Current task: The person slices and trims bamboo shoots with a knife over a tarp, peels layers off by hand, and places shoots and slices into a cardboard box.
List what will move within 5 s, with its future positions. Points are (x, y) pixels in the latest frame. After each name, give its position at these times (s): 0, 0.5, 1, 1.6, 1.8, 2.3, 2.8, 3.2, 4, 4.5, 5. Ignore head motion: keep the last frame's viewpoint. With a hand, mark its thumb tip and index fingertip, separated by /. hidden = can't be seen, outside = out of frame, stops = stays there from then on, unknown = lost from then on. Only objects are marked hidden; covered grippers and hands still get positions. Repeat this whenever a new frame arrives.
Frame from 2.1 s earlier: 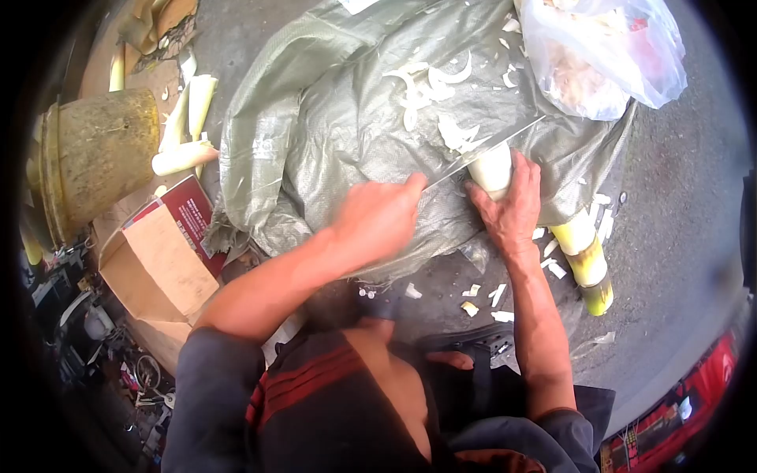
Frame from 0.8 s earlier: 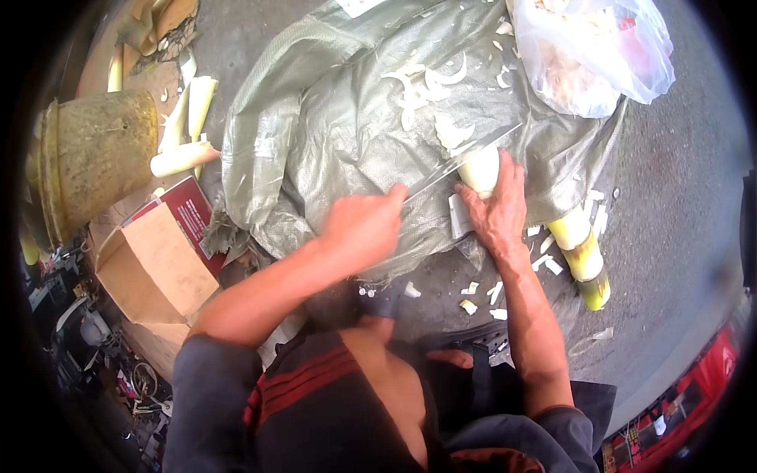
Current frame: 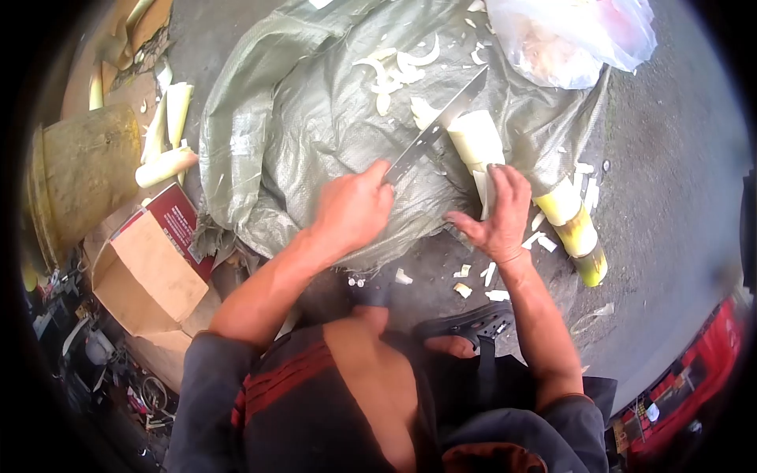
long steel knife: (432, 130) (455, 123) (466, 133) (463, 134) (462, 131) (450, 142) (459, 135) (433, 117) (434, 185) (435, 168) (474, 132)
pale peeled bamboo shoot: (483, 160) (498, 180) (498, 180) (498, 180) (498, 180) (498, 180) (498, 180) (490, 157) (479, 169) stops
white bamboo peel pieces: (485, 192) (519, 175) (575, 111) (580, 103) (579, 94) (597, 28) (647, 254) (628, 249) stops
left hand: (384, 184)/(381, 176) (406, 175)/(404, 165) (414, 191)/(411, 182) (417, 188)/(418, 171) (415, 186)/(415, 174) (412, 192)/(404, 186) (414, 186)/(419, 172) (380, 181)/(383, 171) (358, 233)/(365, 222) (367, 226)/(371, 213) (414, 178)/(419, 166)
right hand: (464, 201)/(493, 164) (512, 178)/(513, 169) (610, 116)/(581, 109) (593, 112)/(581, 99) (600, 104)/(588, 90) (605, 28)/(602, 18) (697, 301)/(703, 301) (478, 178)/(515, 144) (464, 179)/(496, 141) stops

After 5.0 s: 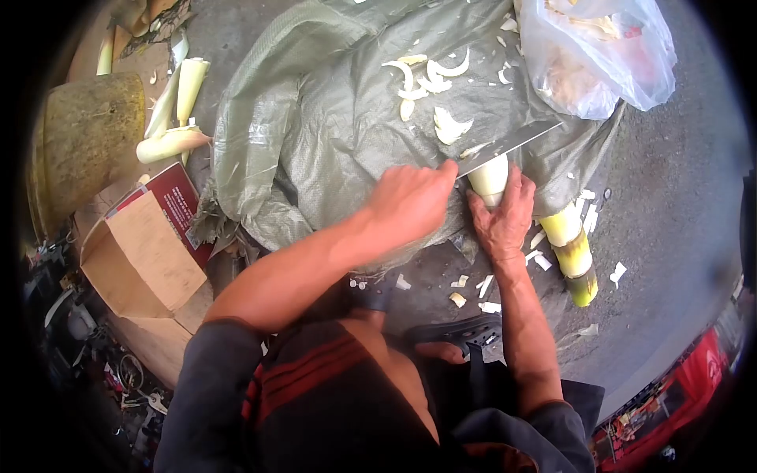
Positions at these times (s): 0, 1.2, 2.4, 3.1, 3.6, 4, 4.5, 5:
long steel knife: (497, 151) (474, 136) (410, 126) (447, 143) (505, 113) (504, 114) (420, 168) (465, 135)
pale peeled bamboo shoot: (490, 184) (476, 179) (469, 157) (482, 160) (488, 160) (494, 161) (482, 159) (484, 158)
bunch of thin bamboo slices: (450, 125) (447, 123) (413, 67) stops
left hand: (433, 189)/(438, 177) (424, 164)/(428, 151) (364, 180)/(365, 164) (375, 191)/(378, 180) (447, 142)/(448, 132) (455, 139)/(459, 126) (349, 216)/(352, 203) (391, 183)/(397, 169)
right hand: (476, 194)/(513, 161) (466, 195)/(502, 163) (459, 176)/(494, 139) (463, 167)/(500, 135) (469, 166)/(502, 133) (473, 167)/(515, 134) (463, 168)/(499, 138) (465, 165)/(497, 135)

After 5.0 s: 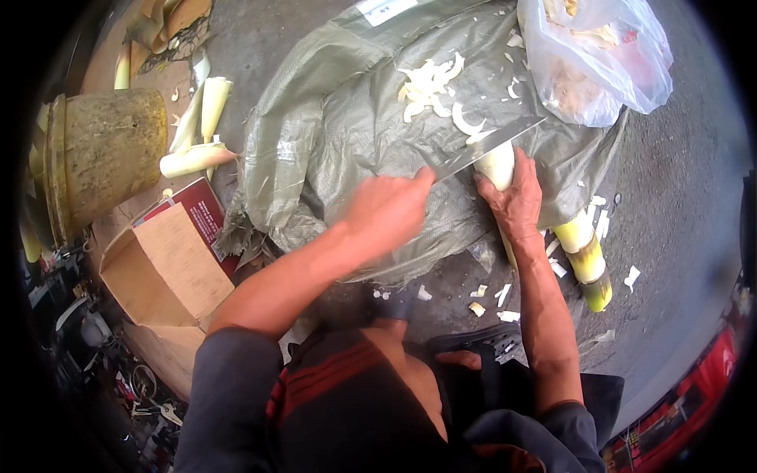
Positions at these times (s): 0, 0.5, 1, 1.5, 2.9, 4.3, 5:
long steel knife: (479, 149) (493, 120) (446, 179) (497, 138) (510, 136) (483, 137) (501, 147)
left hand: (413, 196)/(417, 183) (443, 151)/(449, 139) (385, 230)/(385, 216) (440, 177)/(442, 164) (460, 162)/(461, 153) (426, 193)/(424, 179) (442, 189)/(441, 178)
right hand: (481, 178)/(509, 148) (479, 181)/(516, 147) (477, 187)/(514, 151) (477, 187)/(515, 151) (485, 186)/(525, 153) stops

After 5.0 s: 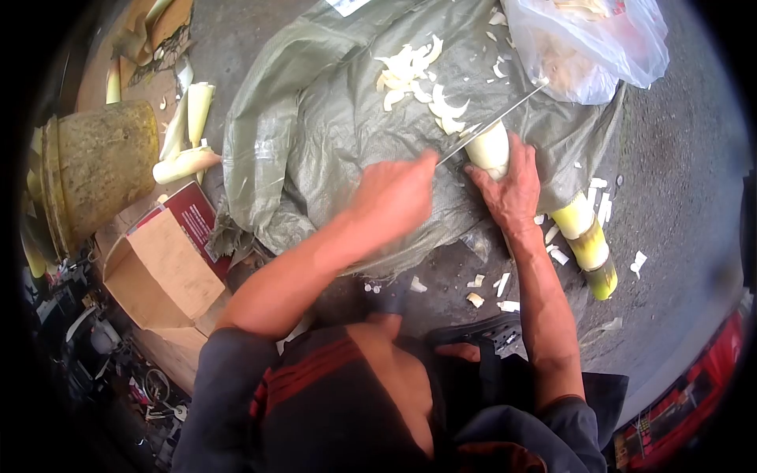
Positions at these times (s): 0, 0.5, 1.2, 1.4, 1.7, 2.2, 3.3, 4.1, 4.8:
long steel knife: (485, 129) (500, 118) (448, 165) (445, 171) (482, 145) (504, 120) (437, 180) (498, 128) (499, 99)
left hand: (424, 177)/(423, 166) (443, 158)/(446, 146) (384, 217)/(384, 205) (382, 225)/(382, 213) (420, 201)/(421, 190) (450, 162)/(450, 152) (371, 228)/(373, 216) (441, 168)/(442, 158) (450, 138)/(449, 126)

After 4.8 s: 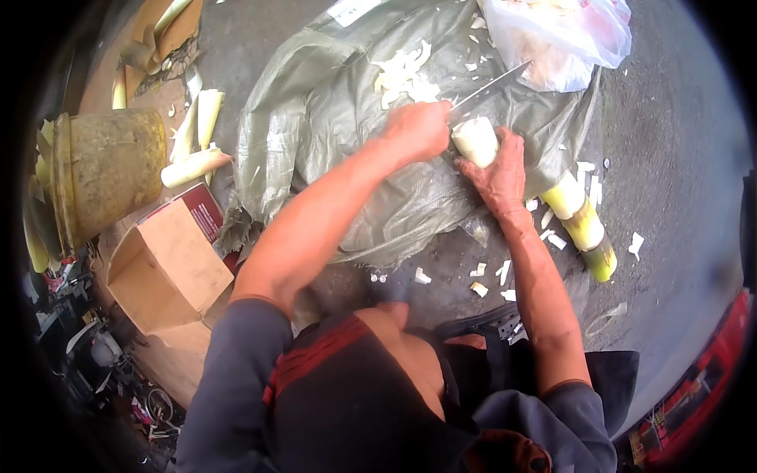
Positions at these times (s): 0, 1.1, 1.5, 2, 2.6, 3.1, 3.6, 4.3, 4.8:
long steel knife: (483, 90) (424, 37) (412, 51) (418, 137) (434, 182) (479, 119) (491, 109) (442, 173) (477, 112)
left hand: (442, 128)/(440, 119) (364, 100)/(364, 85) (336, 109)/(339, 99) (381, 188)/(381, 175) (384, 241)/(387, 231) (435, 172)/(436, 164) (452, 152)/(451, 142) (398, 232)/(398, 221) (446, 168)/(445, 158)
right hand: (464, 160)/(499, 127) (468, 175)/(479, 126) (474, 165)/(489, 121) (467, 166)/(490, 123) (468, 165)/(489, 125) (467, 165)/(492, 124) (465, 162)/(494, 121) (469, 166)/(490, 127) (470, 163)/(488, 123)

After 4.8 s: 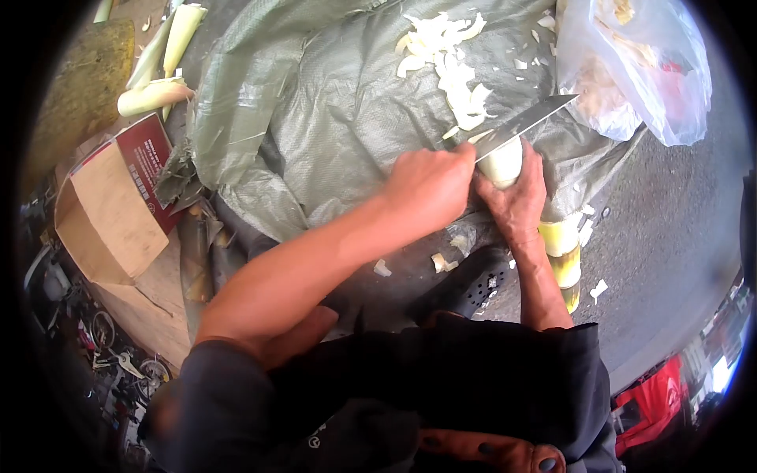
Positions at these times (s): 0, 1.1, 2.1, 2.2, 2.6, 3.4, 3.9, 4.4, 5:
long steel knife: (515, 127) (477, 81) (436, 178) (442, 176) (504, 125) (465, 156) (473, 155) (501, 96) (446, 174)
bunch of thin bamboo slices: (444, 56) (437, 46) (425, 39) stops
left hand: (454, 176)/(456, 162) (412, 115)/(419, 104) (362, 233)/(367, 221) (365, 234)/(370, 223) (435, 177)/(439, 162) (384, 217)/(388, 200) (399, 208)/(402, 194) (446, 136)/(438, 126) (370, 226)/(375, 214)

